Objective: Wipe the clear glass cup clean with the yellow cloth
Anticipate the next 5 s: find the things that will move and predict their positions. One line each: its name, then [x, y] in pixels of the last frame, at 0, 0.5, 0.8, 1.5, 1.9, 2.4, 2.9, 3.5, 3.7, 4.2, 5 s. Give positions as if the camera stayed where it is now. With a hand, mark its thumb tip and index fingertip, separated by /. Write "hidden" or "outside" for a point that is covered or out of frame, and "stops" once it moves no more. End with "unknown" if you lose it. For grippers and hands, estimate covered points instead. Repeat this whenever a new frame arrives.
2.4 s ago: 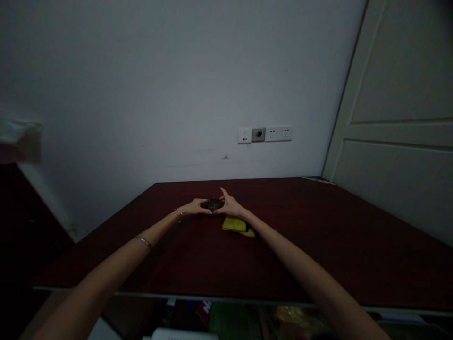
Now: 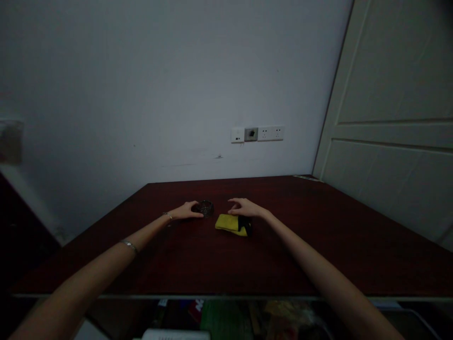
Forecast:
yellow cloth with black trim: [232, 225] [232, 225] [233, 225] [220, 200] [213, 202] [197, 222] [192, 225] stops
left hand: [202, 216]/[202, 207] [209, 187]/[207, 176] [222, 191]/[222, 184] [222, 205]/[223, 196] [211, 201]/[216, 199] [185, 219]/[182, 220] [185, 221]/[180, 216] [244, 216]/[242, 204] [245, 216]/[241, 209] [238, 205]/[236, 198] [178, 224]/[183, 220]
right hand: [230, 213]/[227, 202] [230, 220]/[229, 215] [229, 220]/[226, 213] [225, 199]/[224, 187] [213, 217]/[214, 191] [217, 222]/[217, 213] [216, 221]/[218, 215] [247, 208]/[248, 203] [246, 209]/[246, 205] [241, 205]/[239, 206] [212, 225]/[216, 223]

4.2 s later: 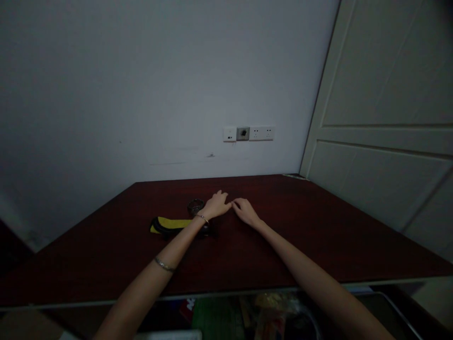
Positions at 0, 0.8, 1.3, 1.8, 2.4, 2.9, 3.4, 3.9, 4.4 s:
clear glass cup: [195, 208] [195, 208] [195, 208] [195, 208] [195, 204] [205, 201] [229, 205] [228, 206] [226, 208]
yellow cloth with black trim: [178, 226] [183, 226] [193, 219] [198, 208] [196, 208] [205, 205] [228, 211] stops
left hand: [231, 204]/[228, 196] [169, 224]/[175, 219] [172, 222]/[174, 219] [181, 209]/[181, 205] [184, 196]/[191, 200] [192, 191]/[201, 196] [216, 193]/[223, 200] [216, 195]/[221, 202] [217, 199]/[221, 204]
right hand: [233, 203]/[231, 204] [205, 224]/[208, 222] [215, 217]/[212, 211] [216, 203]/[212, 201] [208, 192]/[203, 194] [214, 190]/[209, 190] [237, 200]/[233, 194] stops

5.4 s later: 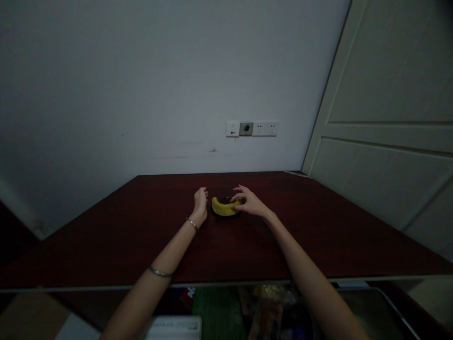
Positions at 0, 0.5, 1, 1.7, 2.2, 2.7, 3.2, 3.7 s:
yellow cloth with black trim: [225, 209] [229, 203] [227, 193] [230, 191] [246, 185] [227, 201] stops
left hand: [204, 189]/[207, 189] [215, 190]/[216, 183] [233, 197]/[228, 186] [225, 189]/[223, 181] [230, 209]/[220, 190] [231, 212]/[226, 198] [230, 214]/[227, 201] [230, 214]/[226, 202]
right hand: [233, 208]/[232, 203] [234, 199]/[234, 199] [231, 186]/[232, 186] [233, 195]/[232, 192] [246, 185]/[248, 185] [238, 205]/[226, 195] [240, 206]/[223, 204] [238, 205]/[224, 207]

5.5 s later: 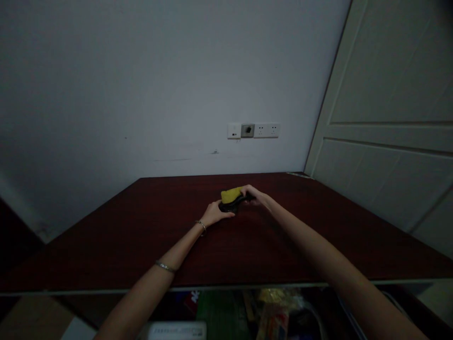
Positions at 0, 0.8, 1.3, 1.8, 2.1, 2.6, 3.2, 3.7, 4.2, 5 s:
yellow cloth with black trim: hidden [236, 185] [218, 177] [228, 199] [230, 201] [228, 204] [225, 207] [225, 208] [228, 204] [222, 193]
left hand: [234, 215]/[228, 204] [227, 194]/[219, 182] [218, 180]/[214, 169] [227, 197]/[237, 193] [227, 200]/[233, 199] [225, 205]/[232, 206] [228, 206]/[232, 208] [229, 206]/[232, 205] [229, 206]/[230, 209] [225, 188]/[230, 187]

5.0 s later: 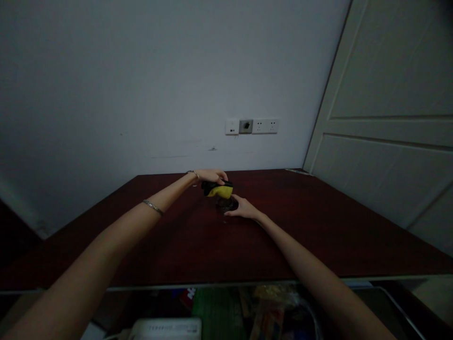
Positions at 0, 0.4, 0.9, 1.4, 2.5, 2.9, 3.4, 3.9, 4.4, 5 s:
yellow cloth with black trim: [219, 190] [224, 171] [242, 178] [229, 193] [221, 200] [223, 201] [227, 190] [226, 199] stops
left hand: [222, 185]/[227, 184] [223, 166]/[225, 162] [229, 178]/[229, 173] [227, 216]/[221, 190] [228, 213]/[224, 199] stops
right hand: [227, 215]/[226, 195] [232, 195]/[232, 182] [240, 175]/[240, 172] [233, 195]/[226, 191] [225, 197]/[224, 196] [223, 197]/[223, 192] [229, 191]/[226, 187] [239, 207]/[223, 206] [236, 206]/[225, 208] [233, 214]/[229, 209]

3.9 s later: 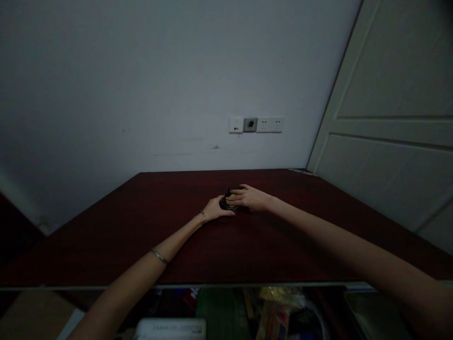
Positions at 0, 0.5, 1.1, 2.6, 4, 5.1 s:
yellow cloth with black trim: [231, 198] [231, 198] [231, 200] [252, 190] [249, 193] [235, 197]
left hand: [234, 214]/[230, 199] [234, 214]/[229, 200] [234, 214]/[228, 198] [230, 217]/[227, 193] [237, 217]/[224, 192] [237, 217]/[231, 204]
right hand: [243, 207]/[227, 205] [240, 205]/[230, 207] [238, 213]/[233, 208] [250, 188]/[247, 184] [248, 194]/[242, 184] [242, 206]/[234, 209]

